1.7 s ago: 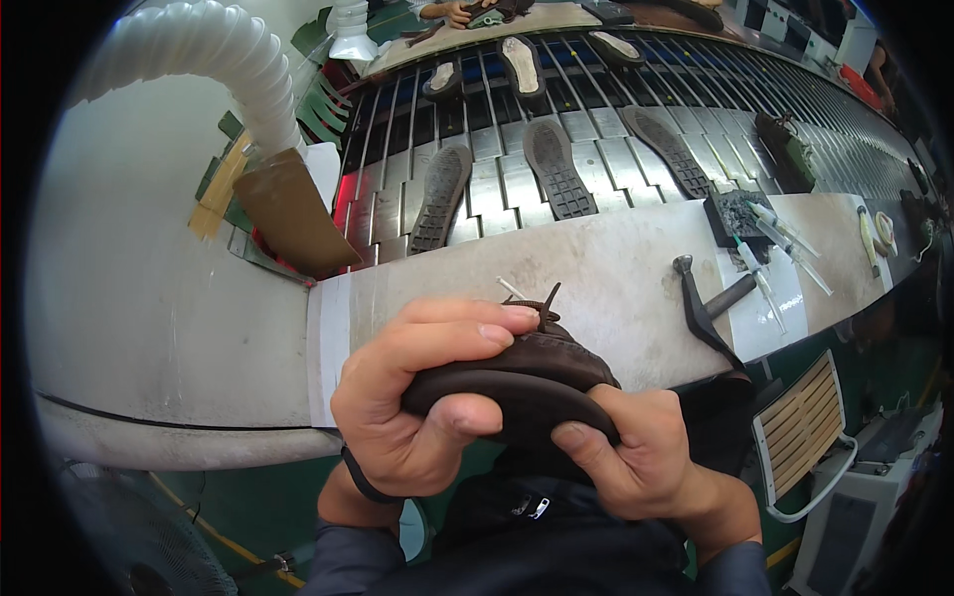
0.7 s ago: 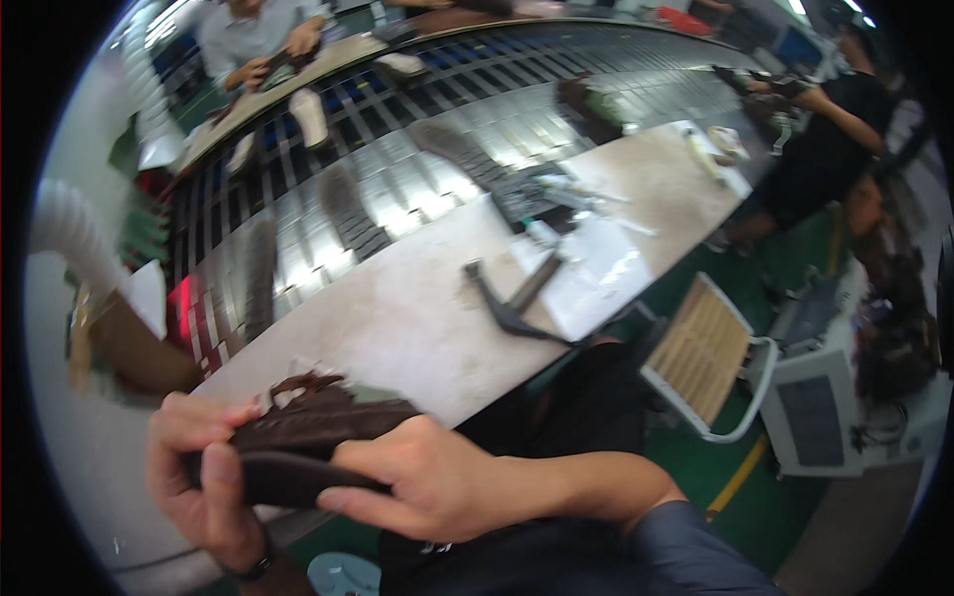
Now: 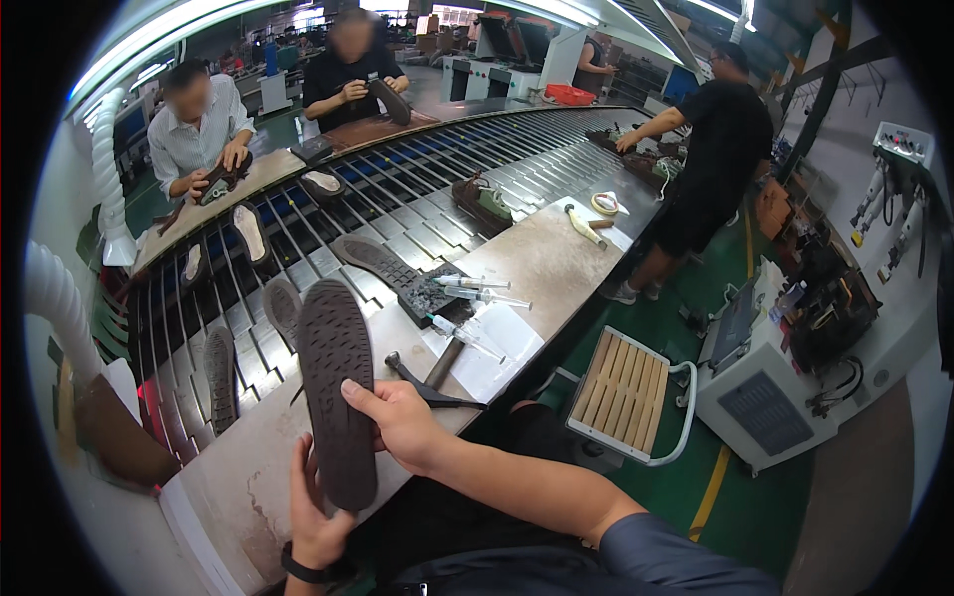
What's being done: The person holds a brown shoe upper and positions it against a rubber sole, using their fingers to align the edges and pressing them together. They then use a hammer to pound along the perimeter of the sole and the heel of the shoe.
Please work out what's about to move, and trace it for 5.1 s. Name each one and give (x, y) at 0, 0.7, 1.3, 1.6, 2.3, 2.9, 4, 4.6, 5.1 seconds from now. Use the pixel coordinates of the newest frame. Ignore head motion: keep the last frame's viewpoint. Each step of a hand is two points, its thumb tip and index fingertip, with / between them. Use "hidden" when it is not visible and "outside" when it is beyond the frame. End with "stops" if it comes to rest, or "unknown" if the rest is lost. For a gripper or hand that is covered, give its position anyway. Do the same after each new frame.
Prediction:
brown shoe with rubber sole: (337, 390) (342, 498) (319, 501) (315, 501) (308, 503) (298, 504) (307, 471) (322, 463) (339, 457)
left hand: (357, 502)/(304, 432) (334, 518)/(318, 460) (345, 556)/(279, 462) (348, 552)/(277, 463) (340, 552)/(271, 466) (269, 516)/(262, 467) (235, 409)/(287, 433) (238, 393)/(285, 420) (257, 392)/(294, 397)
right hand: (341, 379)/(327, 402) (358, 522)/(347, 502) (370, 519)/(315, 494) (363, 520)/(310, 494) (354, 523)/(307, 496) (351, 523)/(298, 498) (321, 470)/(268, 450) (346, 471)/(294, 440) (358, 462)/(312, 420)

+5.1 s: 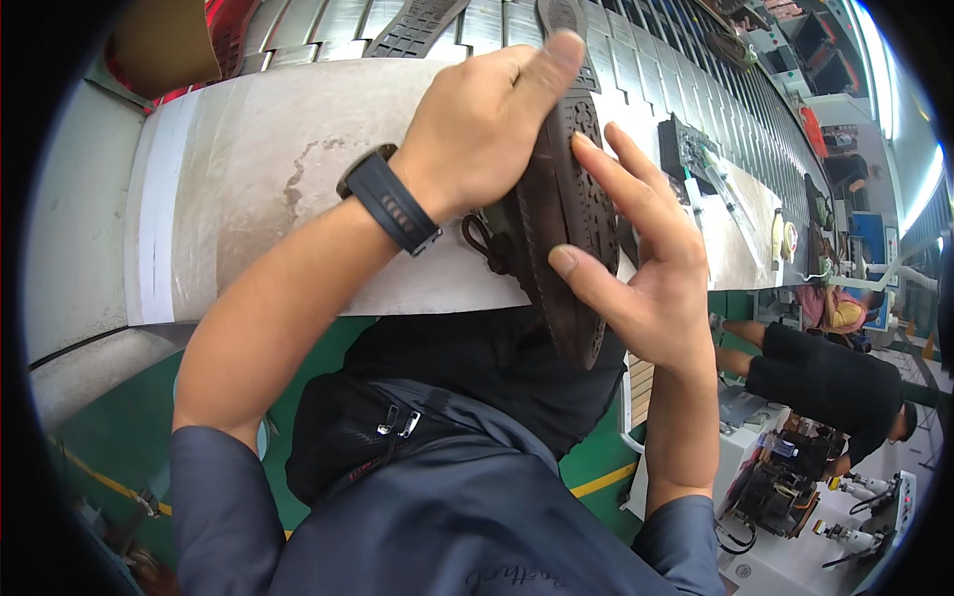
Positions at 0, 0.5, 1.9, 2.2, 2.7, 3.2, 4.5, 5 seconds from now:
brown shoe with rubber sole: (563, 221) (562, 226) (735, 191) (729, 208) (522, 242) (348, 289) (410, 256) (430, 247)
left hand: (579, 43)/(542, 95) (591, 62)/(543, 95) (737, 269)/(806, 113) (746, 266)/(803, 145) (513, 386)/(484, 179) (254, 369)/(228, 299) (369, 301)/(366, 256) (396, 294)/(395, 243)
right hand: (571, 245)/(577, 147) (579, 268)/(577, 183) (696, 227)/(761, 200) (671, 252)/(738, 215) (479, 330)/(569, 309) (382, 346)/(411, 278) (457, 271)/(477, 240) (459, 272)/(484, 245)

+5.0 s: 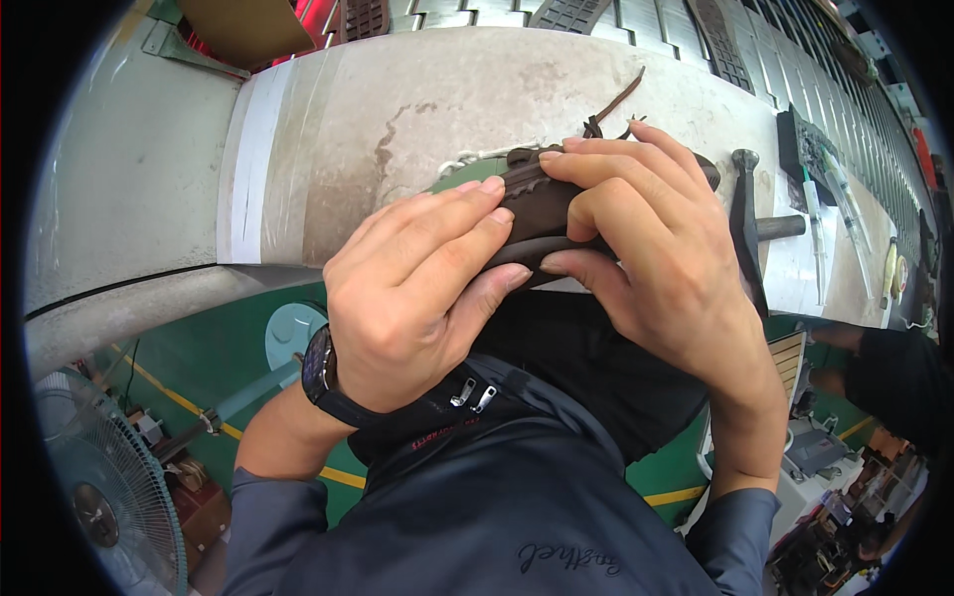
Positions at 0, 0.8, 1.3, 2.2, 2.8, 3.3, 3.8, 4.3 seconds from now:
brown shoe with rubber sole: (540, 221) (567, 216) (581, 209) (584, 205) (586, 209) (596, 212) (595, 198) (618, 200)
left hand: (499, 266)/(502, 211) (552, 257)/(507, 203) (564, 247)/(521, 185) (566, 259)/(599, 141) (559, 274)/(598, 149) (556, 280)/(592, 153) (564, 262)/(579, 141) (602, 267)/(600, 126)
right hand: (568, 251)/(597, 224) (599, 250)/(628, 215) (637, 245)/(666, 213) (646, 236)/(671, 197) (652, 241)/(674, 195) (670, 271)/(655, 162) (640, 208)/(656, 137) (751, 261)/(735, 199)

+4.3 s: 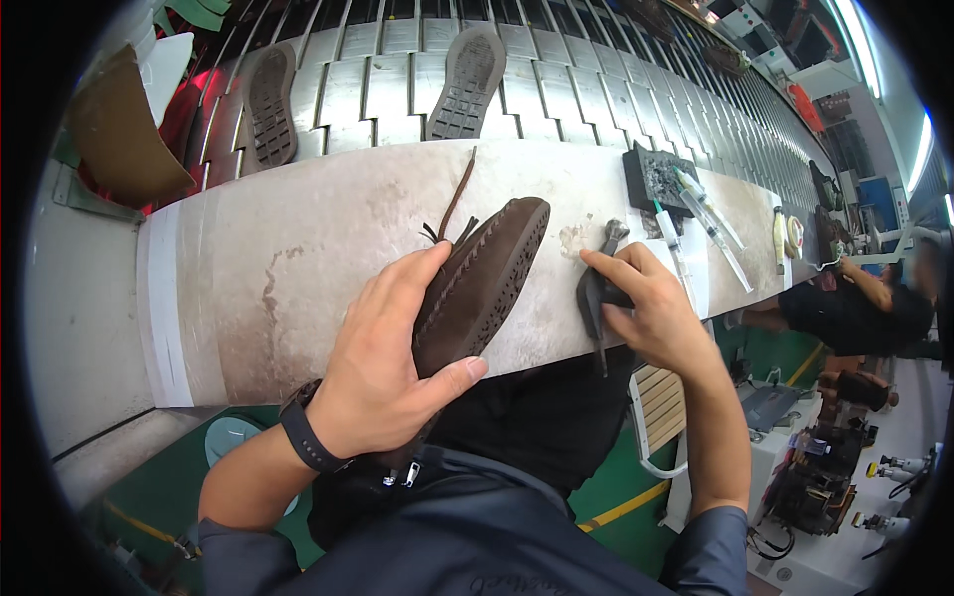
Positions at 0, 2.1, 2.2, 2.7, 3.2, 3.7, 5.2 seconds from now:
brown shoe with rubber sole: (470, 305) (461, 324) (457, 318) (468, 314) (452, 360) (456, 342) (463, 339)
cobbler's hammer: (596, 291) (549, 449) (550, 444) (554, 470) (580, 428) (592, 438) (580, 499)
left hand: (470, 362)/(444, 245) (446, 323)/(419, 252) (445, 323)/(418, 253) (521, 292)/(478, 206) (481, 452)/(453, 382) (486, 435)/(460, 389) (468, 403)/(497, 398)
right hand: (618, 302)/(589, 254) (495, 427)/(503, 386) (499, 427)/(506, 384) (496, 461)/(493, 427) (568, 415)/(547, 379) (566, 432)/(556, 391) (559, 518)/(562, 465)

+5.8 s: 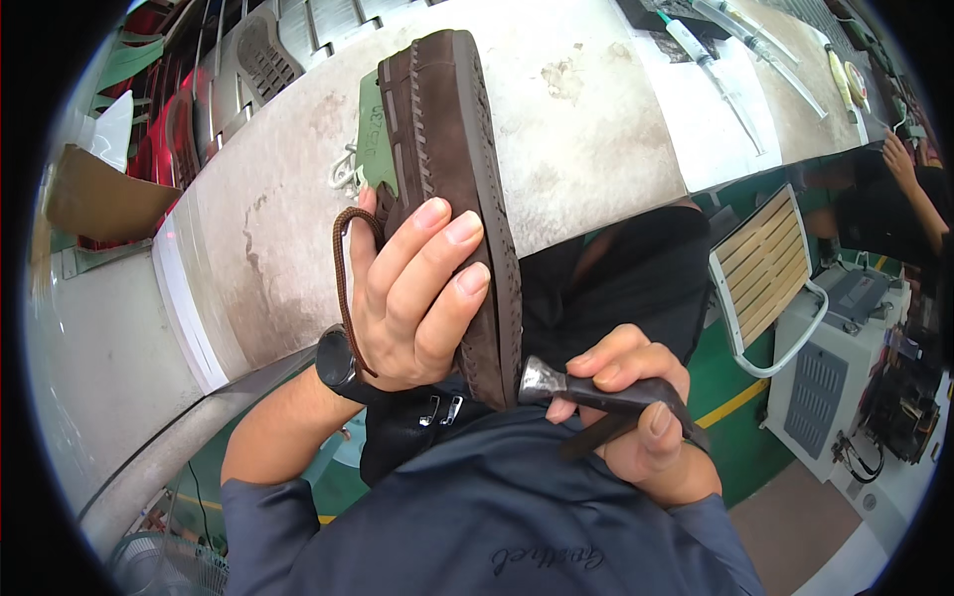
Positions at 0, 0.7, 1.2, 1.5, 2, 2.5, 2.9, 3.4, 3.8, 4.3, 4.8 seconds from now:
brown shoe with rubber sole: (450, 209) (451, 225) (445, 213) (441, 205) (447, 209) (445, 211) (442, 210) (451, 204) (450, 201) (458, 202) (472, 207)
cobbler's hammer: (619, 399) (626, 422) (624, 432) (619, 416) (624, 335) (619, 344) (602, 405) (610, 376) (622, 313) (622, 227) (606, 216)
left hand: (496, 303)/(475, 263) (497, 281)/(482, 242) (483, 283)/(472, 266) (482, 285)/(469, 273) (489, 291)/(475, 282) (491, 289)/(478, 279) (488, 291)/(478, 282) (491, 299)/(477, 285) (496, 308)/(480, 292) (504, 313)/(486, 301) (514, 334)/(498, 318)
right hand: (657, 413)/(598, 373) (630, 433)/(607, 385) (594, 449)/(595, 392) (579, 445)/(582, 381) (686, 334)/(620, 310) (666, 358)/(597, 307) (554, 441)/(553, 351) (537, 406)/(550, 302) (556, 357)/(559, 254) (562, 279)/(552, 199) (637, 210)/(577, 201)

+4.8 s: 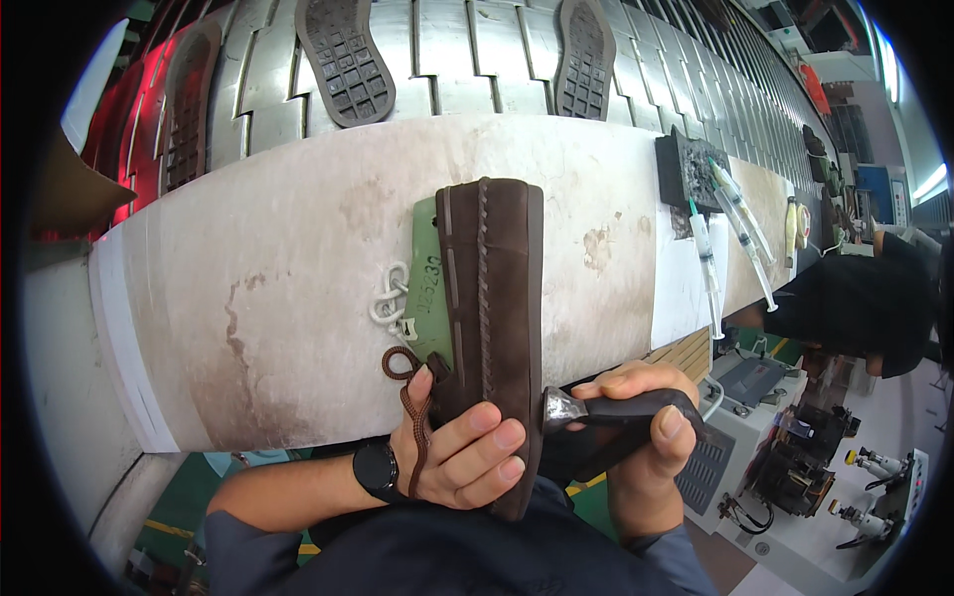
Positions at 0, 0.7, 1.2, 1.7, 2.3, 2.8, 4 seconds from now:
brown shoe with rubber sole: (486, 340) (479, 343) (480, 366) (477, 382) (496, 378) (526, 357) (655, 562)
cobbler's hammer: (629, 408) (686, 272) (626, 542) (620, 538) (663, 325) (634, 308) (763, 415)
left hand: (505, 452)/(518, 456) (498, 435)/(512, 444) (490, 411)/(511, 415) (505, 419)/(511, 418) (459, 445)/(505, 391) (590, 271)/(584, 70) (601, 550)/(771, 541)
right hand: (657, 418)/(601, 381) (605, 250)/(586, 247) (597, 549)/(604, 496) (552, 530)/(567, 506) (632, 297)/(605, 291) (612, 275)/(599, 266) (728, 403)/(758, 365)

